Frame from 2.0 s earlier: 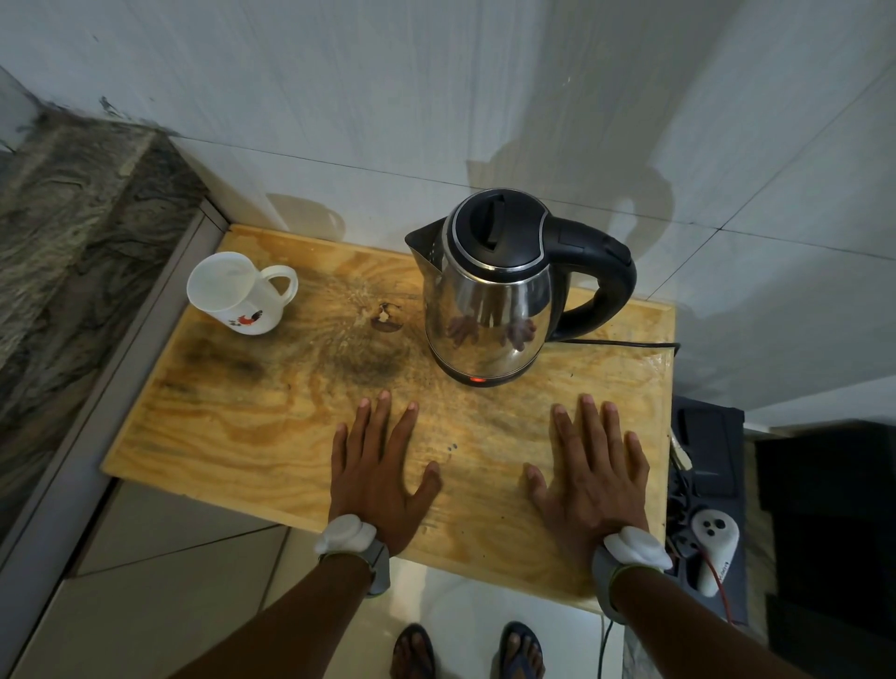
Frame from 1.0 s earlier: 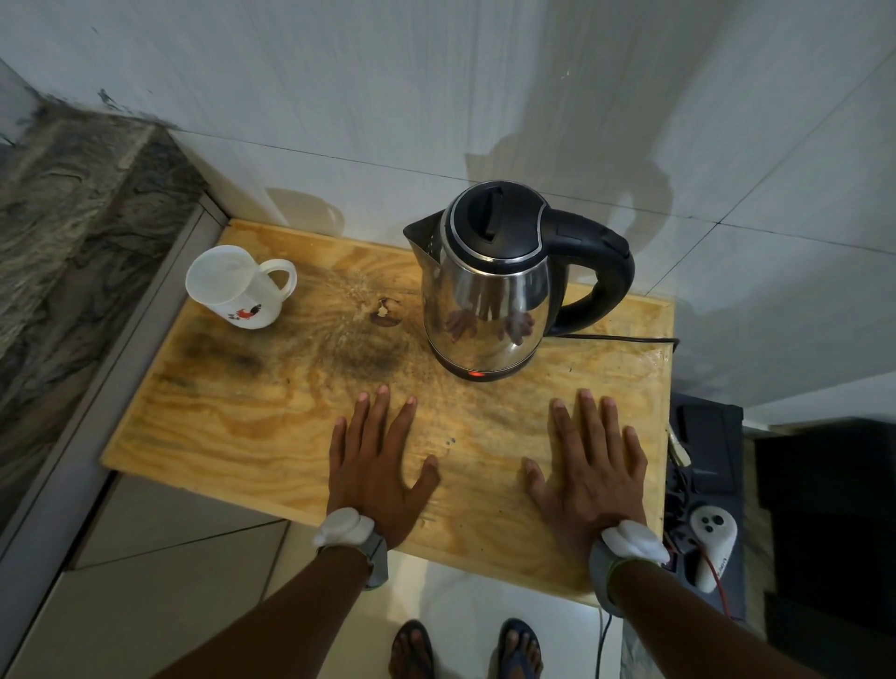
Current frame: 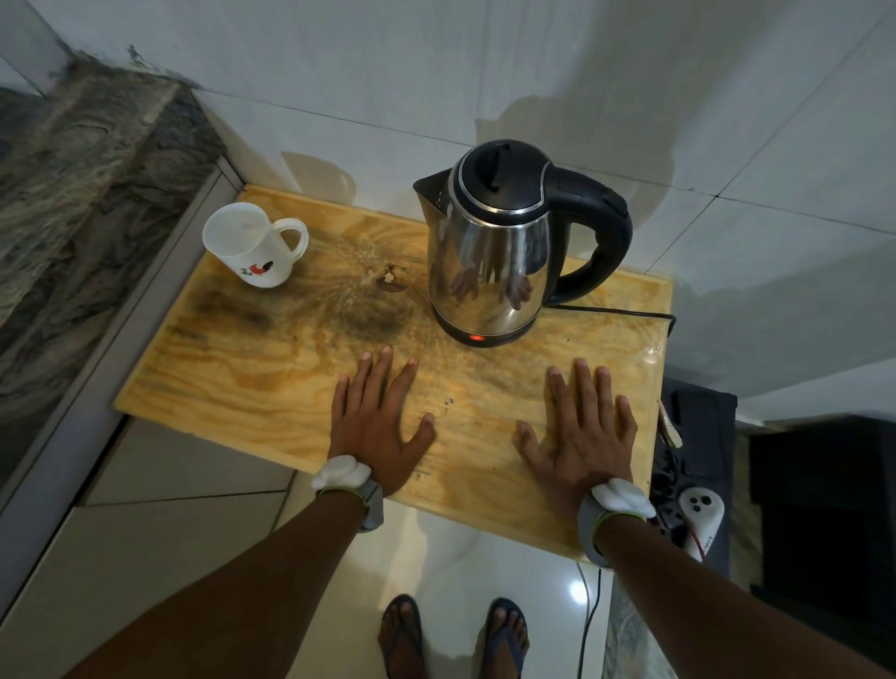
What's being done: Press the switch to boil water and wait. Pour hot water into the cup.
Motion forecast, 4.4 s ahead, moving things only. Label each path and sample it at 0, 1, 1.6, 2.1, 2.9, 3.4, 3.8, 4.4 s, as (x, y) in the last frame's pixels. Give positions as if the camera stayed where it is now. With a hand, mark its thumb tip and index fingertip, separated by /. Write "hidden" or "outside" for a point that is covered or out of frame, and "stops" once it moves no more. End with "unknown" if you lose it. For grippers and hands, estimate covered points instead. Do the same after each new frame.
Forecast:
left hand: (424, 416)/(408, 359) (438, 445)/(414, 373) (472, 417)/(431, 317) (472, 249)/(450, 155) (492, 191)/(497, 130) (512, 182)/(511, 138) (517, 178)/(513, 138) (524, 174)/(517, 132)
right hand: (527, 421)/(562, 366) (563, 442)/(596, 370) (642, 403)/(685, 309) (638, 284)/(693, 206) (593, 239)/(647, 192) (609, 221)/(637, 199) (607, 187)/(609, 218) (577, 168)/(580, 237)

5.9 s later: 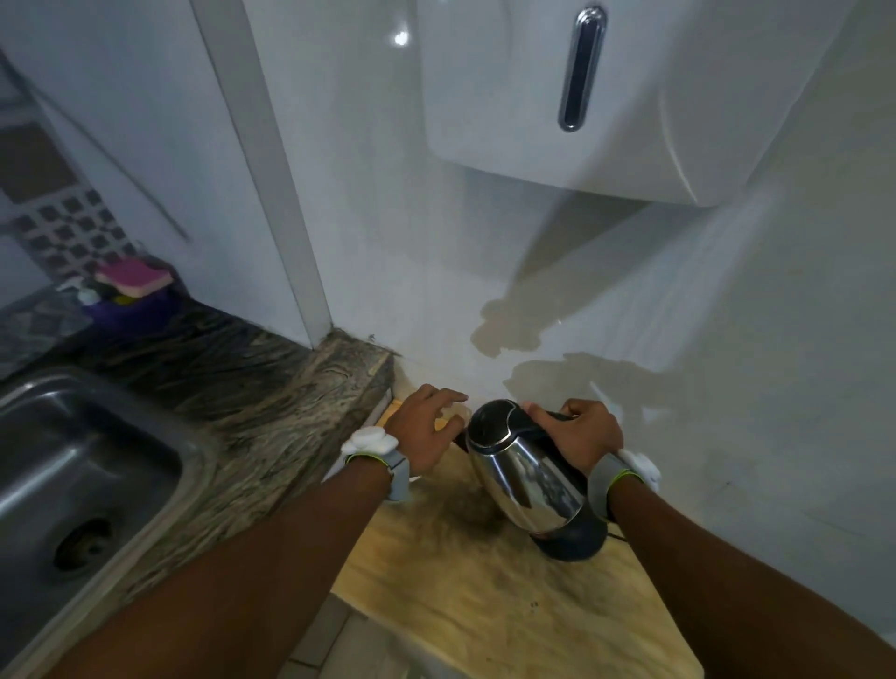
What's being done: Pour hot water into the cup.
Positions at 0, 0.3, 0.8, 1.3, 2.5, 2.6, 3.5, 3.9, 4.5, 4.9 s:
steel electric kettle with black handle: (524, 466) (493, 459) (477, 446) (466, 440) (468, 431) (467, 430) (471, 425) stops
left hand: (461, 419)/(467, 398) (408, 404)/(415, 397) (362, 406)/(370, 407) (350, 410)/(357, 411) (350, 426)/(351, 419) (350, 426)/(351, 419) (355, 422)/(354, 413) stops
right hand: (528, 399)/(556, 432) (478, 389)/(515, 419) (428, 378)/(475, 398) (401, 383)/(450, 386) (391, 382)/(434, 375) (390, 382)/(432, 374) (394, 377)/(431, 366) (393, 375)/(430, 364) (390, 377)/(424, 362) (384, 376)/(421, 361)

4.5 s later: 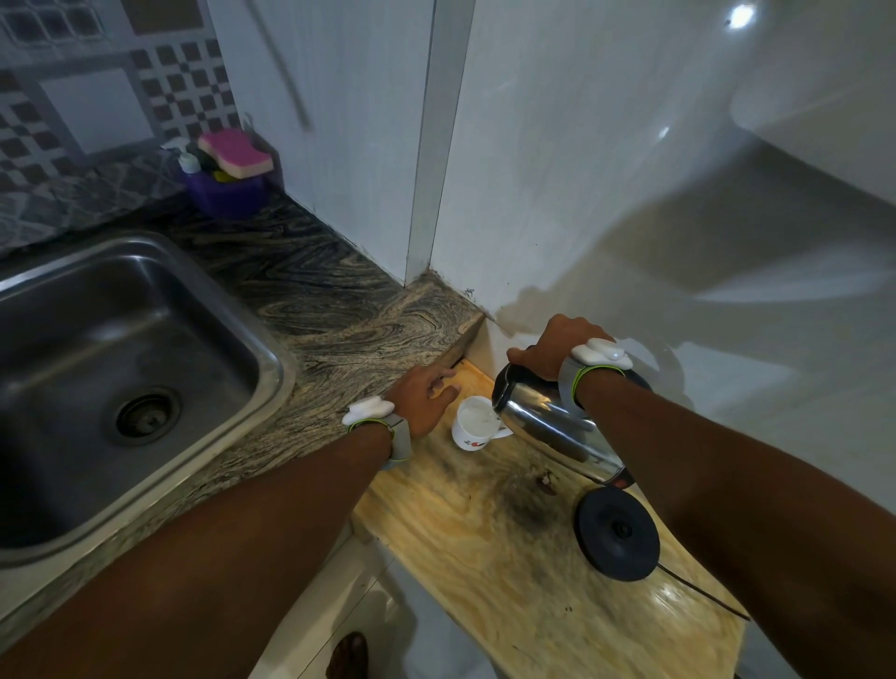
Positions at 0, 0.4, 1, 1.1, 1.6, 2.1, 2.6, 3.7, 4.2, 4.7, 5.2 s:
steel electric kettle with black handle: (563, 420) (560, 418) (556, 414) (556, 414) (556, 411) (558, 410) (559, 408) (556, 406) stops
right hand: (510, 352)/(549, 346) (503, 349)/(545, 344) (500, 346)/(538, 345) (499, 345)/(537, 345) (496, 346)/(536, 344) (495, 345)/(535, 344) (497, 344)/(535, 341) (492, 344)/(530, 337) stops

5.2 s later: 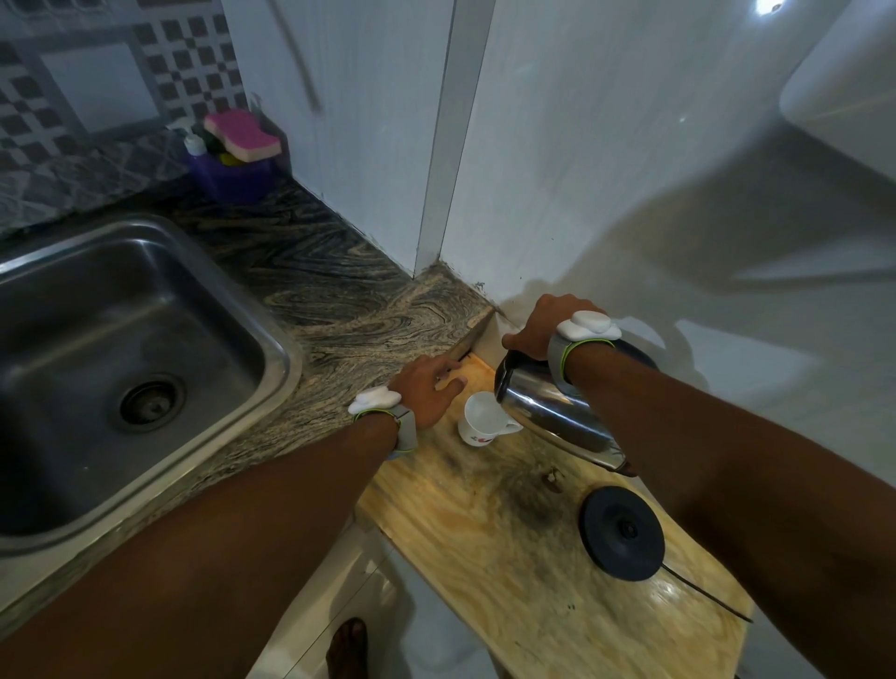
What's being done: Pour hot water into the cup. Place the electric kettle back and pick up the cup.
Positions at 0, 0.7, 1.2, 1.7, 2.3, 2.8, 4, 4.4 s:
steel electric kettle with black handle: (566, 403) (563, 402) (563, 403) (563, 402) (564, 409) (579, 426) (698, 536) (713, 554)
left hand: (462, 378)/(459, 367) (460, 379)/(457, 368) (460, 380)/(457, 370) (459, 380)/(457, 370) (462, 382)/(459, 369) (492, 376)/(490, 361) (687, 486)/(691, 452) (719, 516)/(724, 480)
right hand: (501, 340)/(540, 334) (495, 339)/(536, 329) (495, 340)/(534, 331) (495, 339)/(534, 328) (502, 339)/(542, 336) (536, 349)/(583, 359) (758, 480)/(745, 520) (767, 511)/(760, 550)

